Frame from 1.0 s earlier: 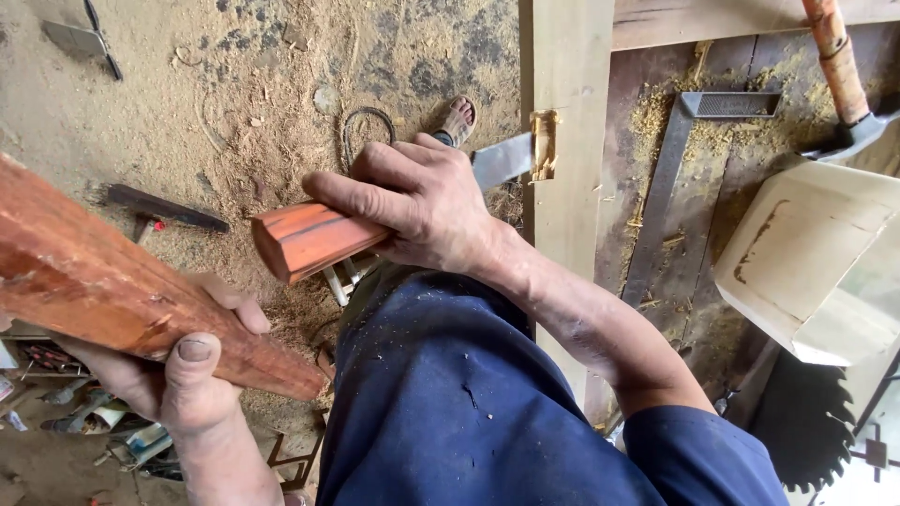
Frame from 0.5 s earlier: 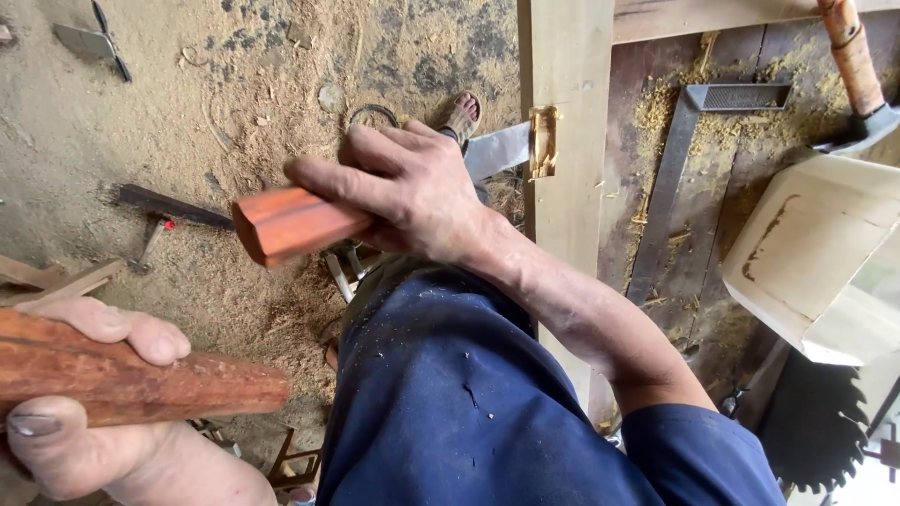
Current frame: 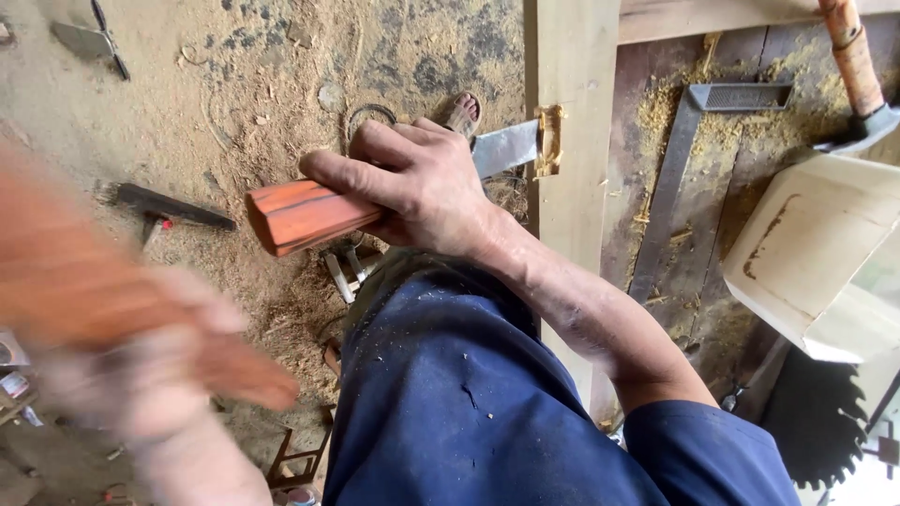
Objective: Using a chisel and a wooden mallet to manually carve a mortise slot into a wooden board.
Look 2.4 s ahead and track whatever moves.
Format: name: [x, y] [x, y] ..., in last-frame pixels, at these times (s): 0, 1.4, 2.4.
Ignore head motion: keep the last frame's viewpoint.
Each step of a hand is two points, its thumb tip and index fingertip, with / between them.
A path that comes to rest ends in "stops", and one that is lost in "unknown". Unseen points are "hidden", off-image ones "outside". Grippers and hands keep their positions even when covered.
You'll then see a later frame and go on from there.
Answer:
orange-handled chisel: [387, 188] [400, 201] [419, 161]
reddish wooden mallet: [98, 288] [106, 271] [196, 192]
left hand: [96, 318]/[101, 286] [206, 321]/[65, 262] [274, 265]/[214, 217]
right hand: [328, 201]/[309, 154] [349, 220]/[317, 181] [360, 167]/[344, 132]

